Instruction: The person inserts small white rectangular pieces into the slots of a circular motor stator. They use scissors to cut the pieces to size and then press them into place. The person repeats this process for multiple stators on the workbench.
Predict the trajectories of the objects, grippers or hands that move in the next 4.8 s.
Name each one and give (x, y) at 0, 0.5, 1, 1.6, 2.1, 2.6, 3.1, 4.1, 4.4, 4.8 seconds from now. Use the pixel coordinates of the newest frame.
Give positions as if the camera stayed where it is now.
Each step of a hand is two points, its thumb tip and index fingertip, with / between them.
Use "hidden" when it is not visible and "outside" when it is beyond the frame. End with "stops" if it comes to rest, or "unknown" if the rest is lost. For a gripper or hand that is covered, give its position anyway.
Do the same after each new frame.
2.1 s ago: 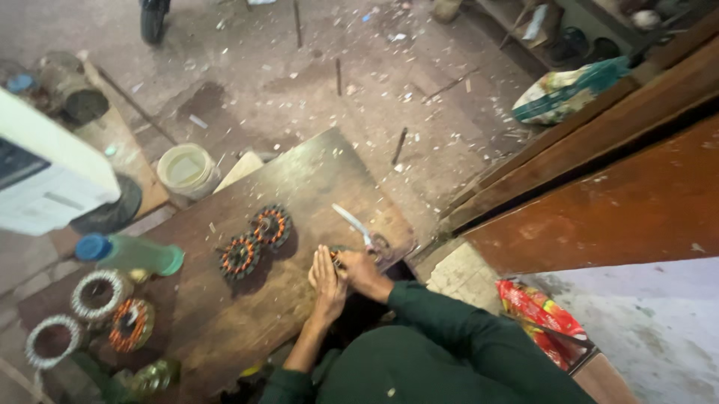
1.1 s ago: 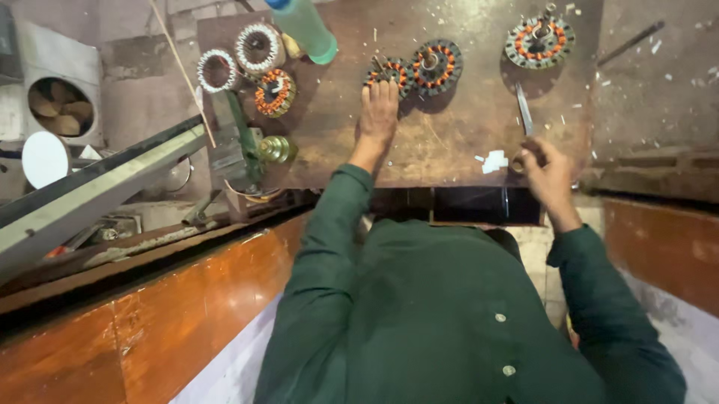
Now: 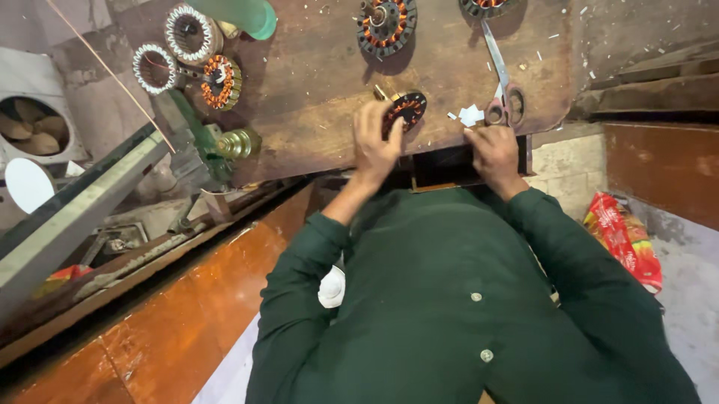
scissors with reddish handles: (501, 79) (501, 79) (501, 79) (501, 79) (498, 79) (469, 147) (470, 143) (494, 107) (466, 147) (465, 153)
small white insulation piece: hidden (459, 128) (461, 120) (460, 125) (454, 122) (459, 114) (464, 117) (459, 111) (453, 114) (449, 109)
left hand: (402, 124)/(390, 107) (447, 129)/(452, 123) (446, 125)/(449, 120) (452, 130)/(458, 122) (449, 123)/(454, 116) (450, 114)/(456, 110) (457, 117)/(464, 113) (450, 112)/(453, 106) (446, 115)/(450, 108) (445, 110)/(448, 102)
right hand: (475, 143)/(468, 131) (470, 127)/(466, 122) (468, 122)/(467, 112) (465, 125)/(465, 117) (492, 111)/(506, 86) (464, 182)/(470, 136) (465, 180)/(475, 127) (485, 147)/(497, 107) (459, 183)/(469, 126) (460, 185)/(465, 131)

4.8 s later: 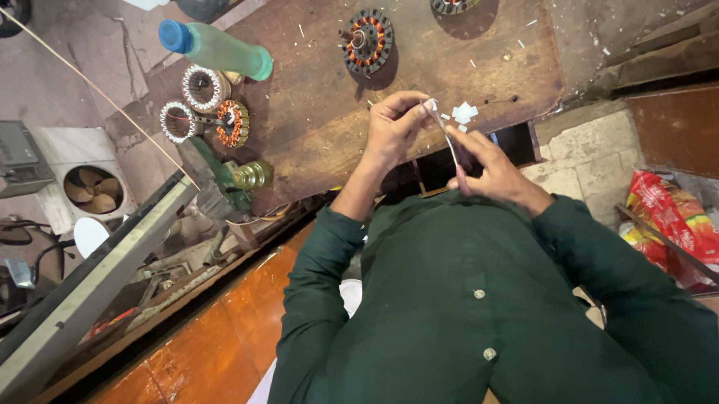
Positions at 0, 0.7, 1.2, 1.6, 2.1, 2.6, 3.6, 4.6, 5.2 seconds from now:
scissors with reddish handles: (451, 146) (468, 94) (492, 70) stops
small white insulation piece: (430, 105) (441, 110) (455, 140) (451, 122) (450, 122) (443, 122) (436, 100) (399, 114) (400, 109)
left hand: (426, 107)/(429, 99) (435, 113)/(438, 106) (445, 140)/(450, 130) (443, 129)/(449, 124) (443, 127)/(449, 121) (439, 131)/(438, 122) (404, 115)/(397, 98) (408, 114)/(405, 95) (407, 115)/(406, 96)
right hand: (453, 179)/(448, 124) (477, 133)/(478, 92) (462, 130)/(454, 133) (460, 119)/(455, 118) (458, 125)/(454, 119) (450, 128)/(444, 115) (445, 103)/(441, 95) (411, 111)/(404, 109) (414, 110)/(407, 110)

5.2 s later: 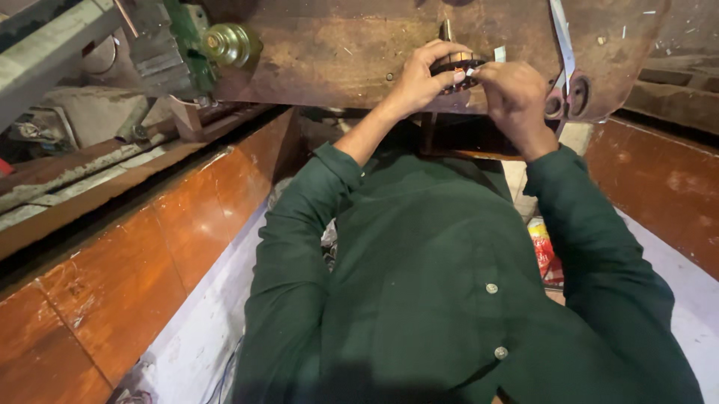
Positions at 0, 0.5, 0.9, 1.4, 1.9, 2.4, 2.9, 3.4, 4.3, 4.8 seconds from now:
black copper-wound motor stator: (457, 71) (459, 69) (459, 71) (454, 108) (454, 104) (460, 100) (462, 93) (454, 101) (455, 72) (461, 70)
left hand: (460, 78)/(469, 54) (462, 69)/(462, 56) (463, 74)/(466, 57) (455, 121)/(460, 94) (452, 122)/(459, 98) (457, 116)/(461, 96) (456, 111)/(460, 89) (455, 116)/(459, 90) (443, 79)/(438, 56) (461, 80)/(465, 52)
right hand: (484, 80)/(479, 76) (481, 73)/(476, 66) (478, 71)/(475, 67) (473, 113)/(474, 82) (466, 106)/(468, 88) (469, 106)/(471, 80) (472, 104)/(468, 82) (467, 106)/(466, 75) (501, 51)/(514, 52) (491, 77)/(492, 72)

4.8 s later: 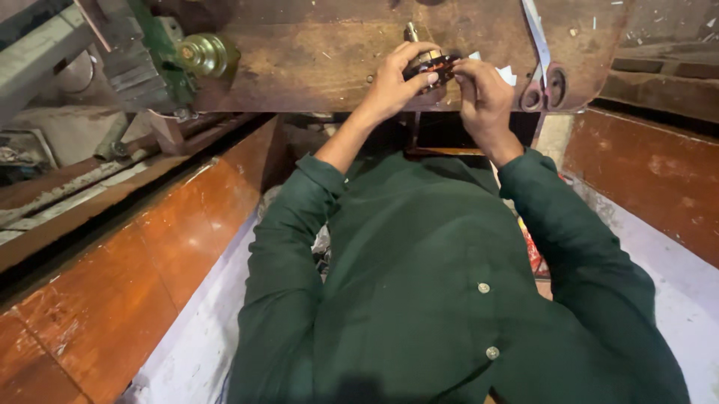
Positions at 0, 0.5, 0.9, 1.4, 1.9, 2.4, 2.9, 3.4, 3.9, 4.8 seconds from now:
black copper-wound motor stator: (433, 68) (427, 66) (428, 68) (426, 66) (429, 67) (428, 66) (429, 65) (429, 63) (434, 107) (438, 64)
left hand: (433, 79)/(436, 51) (434, 73)/(436, 47) (429, 74)/(432, 50) (431, 73)/(432, 46) (429, 67)/(427, 51) (432, 69)/(433, 53) (434, 70)/(437, 50) (432, 71)/(437, 50) (431, 117)/(428, 93) (439, 76)/(441, 55)
right hand: (460, 75)/(460, 70) (448, 69)/(443, 67) (455, 68)/(452, 65) (448, 69)/(443, 64) (451, 69)/(445, 65) (448, 68)/(442, 65) (449, 62)/(444, 62) (448, 63)/(440, 61) (453, 113)/(448, 90) (454, 76)/(458, 66)

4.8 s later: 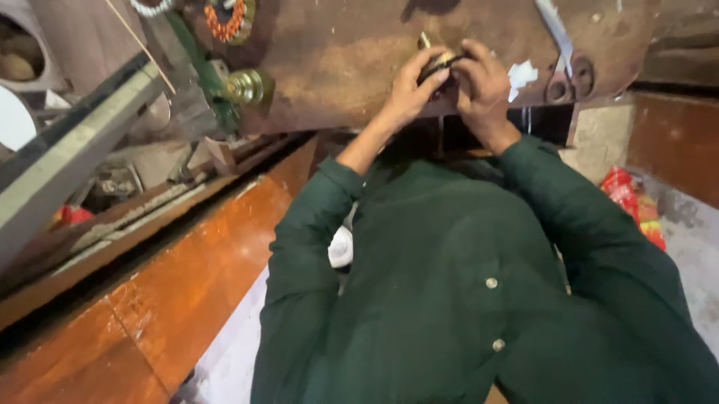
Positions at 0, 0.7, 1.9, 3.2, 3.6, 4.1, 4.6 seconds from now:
right hand: (459, 78)/(460, 68) (459, 74)/(460, 59) (448, 79)/(444, 76) (455, 77)/(452, 73) (456, 77)/(449, 76) (458, 77)/(450, 77) (447, 99)/(444, 66)

